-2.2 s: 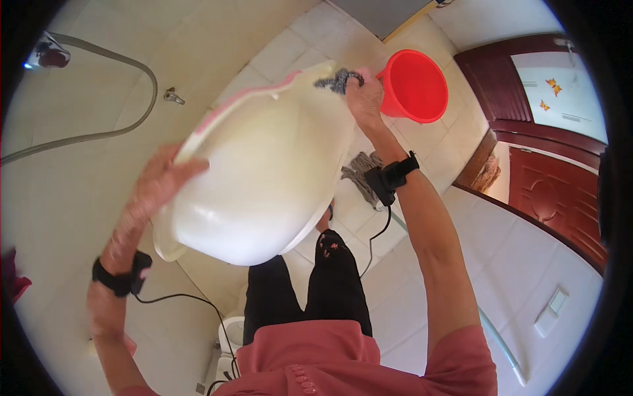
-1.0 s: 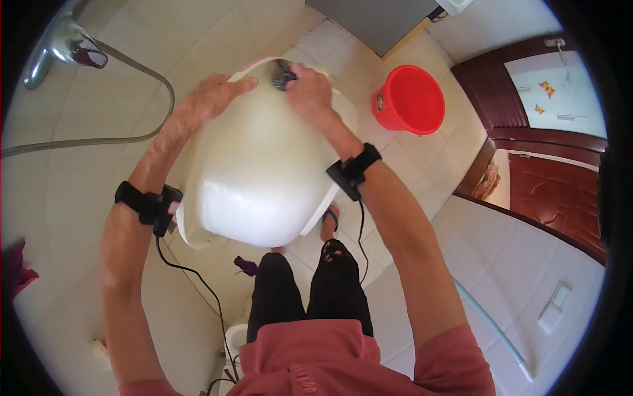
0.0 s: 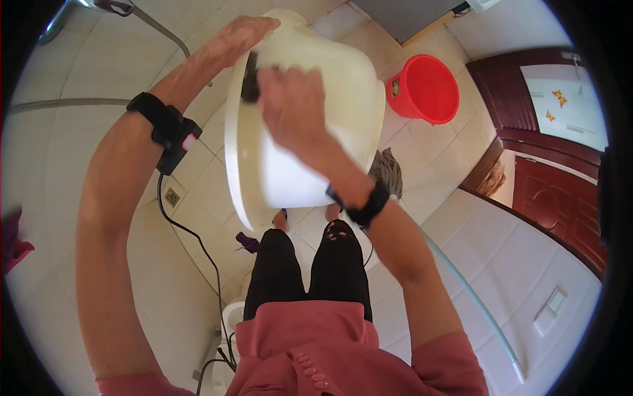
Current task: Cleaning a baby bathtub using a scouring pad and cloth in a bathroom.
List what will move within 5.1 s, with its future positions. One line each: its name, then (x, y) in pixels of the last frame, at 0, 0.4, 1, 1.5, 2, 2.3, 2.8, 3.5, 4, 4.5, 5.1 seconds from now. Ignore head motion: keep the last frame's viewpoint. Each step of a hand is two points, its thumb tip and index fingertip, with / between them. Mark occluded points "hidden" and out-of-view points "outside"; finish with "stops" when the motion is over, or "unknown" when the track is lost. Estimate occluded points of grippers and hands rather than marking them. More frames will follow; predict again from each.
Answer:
cream plastic baby bathtub: (304, 121) (292, 115) (294, 115) (283, 116) (272, 114) (260, 116) (254, 126) (264, 120) stops
gray steel scouring pad: (251, 81) (248, 91) (259, 42) (268, 54) (268, 77) (282, 70) (278, 54) (319, 146) (311, 37) (327, 127) (320, 68)
left hand: (266, 41)/(279, 24) (254, 32)/(255, 25) (254, 31)/(255, 27) (230, 41)/(230, 35) (220, 32)/(214, 38) (211, 51)/(207, 40) (179, 61)/(183, 62) (176, 65)/(173, 60) (183, 59)/(186, 50) (174, 63)/(174, 51) (177, 88)/(177, 79)
right hand: (270, 94)/(269, 82) (269, 100)/(263, 88) (269, 46)/(269, 41) (284, 59)/(281, 50) (288, 88)/(283, 76) (298, 79)/(298, 71) (295, 58)/(291, 49) (331, 137)/(326, 133) (324, 44)/(322, 39) (344, 134)/(339, 120) (327, 76)/(329, 71)

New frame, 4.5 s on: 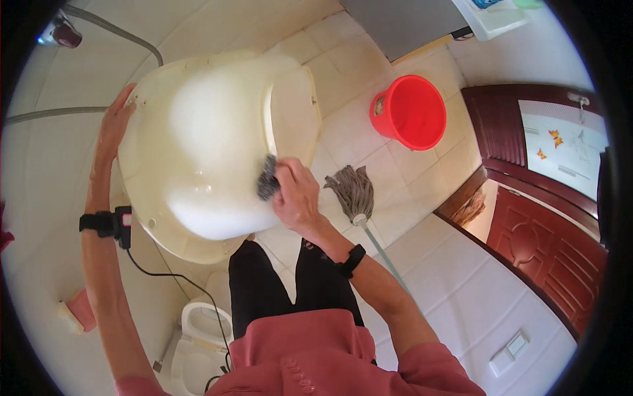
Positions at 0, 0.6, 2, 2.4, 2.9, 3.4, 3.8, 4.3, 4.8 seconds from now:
cream plastic baby bathtub: (218, 153) (219, 157) (212, 173) (198, 189) (181, 186) (181, 184) (175, 178) (181, 173) (195, 166)
gray steel scouring pad: (268, 180) (277, 107) (263, 142) (224, 124) (252, 141) (263, 149) (239, 123) (170, 179) hidden
left hand: (133, 102)/(136, 85) (136, 128)/(138, 114) (127, 128)/(130, 108) (162, 234)/(167, 226) (117, 200)/(127, 192) (116, 201)/(125, 192) (117, 207)/(127, 196) (114, 211)/(122, 199) (120, 204)/(132, 192)
right hand: (286, 185)/(280, 174) (283, 114)/(286, 108) (277, 165)/(273, 157) (228, 145)/(220, 139) (250, 170)/(245, 160) (258, 176)/(259, 163) (232, 148)/(230, 138) (178, 200)/(170, 184) (130, 201)/(136, 197)

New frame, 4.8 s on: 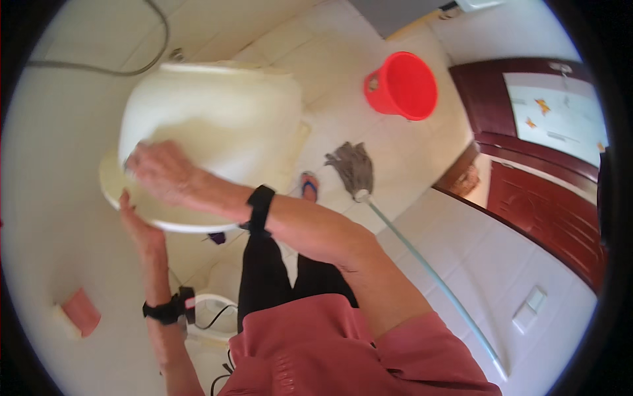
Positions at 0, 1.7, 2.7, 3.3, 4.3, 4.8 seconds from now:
cream plastic baby bathtub: (206, 144) (201, 183) (189, 177) (201, 159) (183, 169) (189, 182)
left hand: (125, 190)/(136, 179) (155, 258)/(164, 250) (148, 246)/(155, 234) (147, 231)/(152, 223) (140, 217)/(149, 212) (144, 239)/(150, 232)
right hand: (140, 179)/(147, 173) (223, 157)/(225, 157) (245, 140)/(248, 141) (327, 112)/(328, 113) (330, 101)/(332, 103) (323, 135)/(325, 136)

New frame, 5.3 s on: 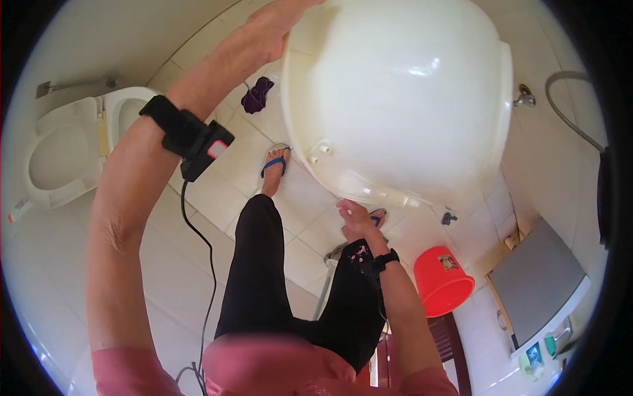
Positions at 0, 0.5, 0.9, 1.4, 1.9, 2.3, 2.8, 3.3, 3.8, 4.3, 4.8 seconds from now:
cream plastic baby bathtub: (396, 94) (340, 92) (326, 94) (289, 79) (334, 97) (362, 87) (371, 84) (362, 88) (383, 80) (410, 73) (386, 86)
purple cloth: (257, 95) (257, 95) (257, 95) (257, 95) (300, 142) (340, 189) (373, 126) (401, 72) (411, 53) (385, 61) (361, 31)
left hand: outside/(328, 7) (282, 19)/(293, 27) (277, 30)/(292, 38) (253, 30)/(274, 35) (272, 47)/(282, 48) (277, 45)/(288, 53) (285, 48)/(296, 55) (280, 82)/(283, 82) (297, 79)/(304, 75) (333, 87)/(344, 76) (312, 104)/(321, 100)
right hand: (342, 212)/(341, 207) (290, 169)/(290, 158) (265, 154)/(262, 143) (238, 123)/(233, 114) (300, 167)/(305, 163) (348, 185)/(352, 186) (364, 144)/(382, 122) outside (386, 42)/(383, 29) (370, 82)/(356, 59) (341, 41)/(346, 40)

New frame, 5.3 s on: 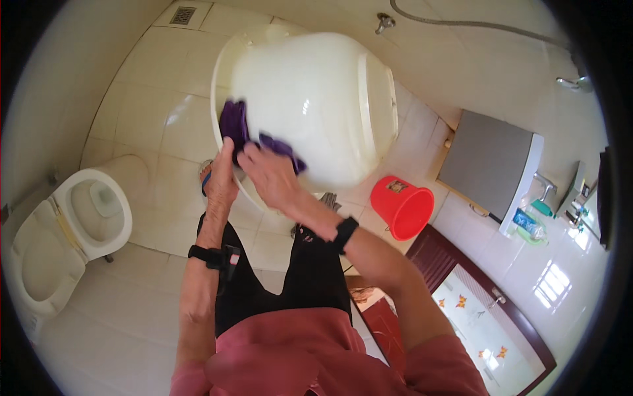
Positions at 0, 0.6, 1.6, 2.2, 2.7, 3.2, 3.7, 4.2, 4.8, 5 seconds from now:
cream plastic baby bathtub: (302, 111) (305, 124) (289, 133) (285, 129) (294, 119) (290, 118) (285, 123) (273, 128) (264, 130) (266, 125)
purple cloth: (252, 137) (297, 192) (273, 185) (296, 183) (283, 155) (280, 165) (289, 165) (318, 164) (323, 162) (283, 179)
left hand: (225, 141)/(235, 136) (219, 129)/(230, 130) (207, 132)/(219, 131) (208, 129)/(218, 127) (223, 145)/(233, 139) (212, 150)/(226, 142) (177, 160)/(189, 152) (162, 162)/(175, 153) (156, 163)/(163, 159) (158, 161)/(165, 158)
right hand: (249, 169)/(246, 162) (309, 199)/(306, 189) (262, 198)/(261, 193) (308, 178)/(304, 174) (272, 180)/(276, 163) (274, 181)/(274, 171) (278, 186)/(277, 173) (321, 164)/(321, 168) (324, 162)/(328, 161) (276, 179)/(280, 181)

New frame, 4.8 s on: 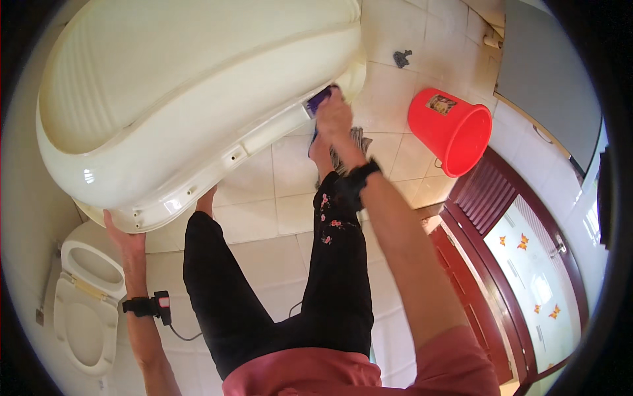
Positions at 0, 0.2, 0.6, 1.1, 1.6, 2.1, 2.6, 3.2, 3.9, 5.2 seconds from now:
cream plastic baby bathtub: (198, 99) (197, 92) (216, 81) (196, 71) (191, 60) (178, 56) (182, 62) (180, 76) (192, 69) (192, 69)
purple cloth: (320, 99) (258, 152) (356, 36) (248, 59) (133, 117) (210, 39) (226, 28) (156, 123) (250, 73) (250, 26)
left hand: (106, 208)/(116, 193) (107, 204)/(118, 189) (106, 206)/(113, 190) (126, 205)/(130, 195) (127, 191)/(134, 174) (137, 186)/(143, 163) (135, 184)/(143, 163) (160, 180)/(169, 158) (184, 164)/(200, 160) (182, 55)/(161, 41)
right hand: (324, 97)/(331, 93) (252, 152)/(261, 150) (388, 29)/(381, 29) (223, 95)/(229, 76) (109, 172)/(103, 165) (169, 80)/(173, 58) outside (147, 167)/(144, 162) (270, 78)/(271, 79) (242, 39)/(244, 39)

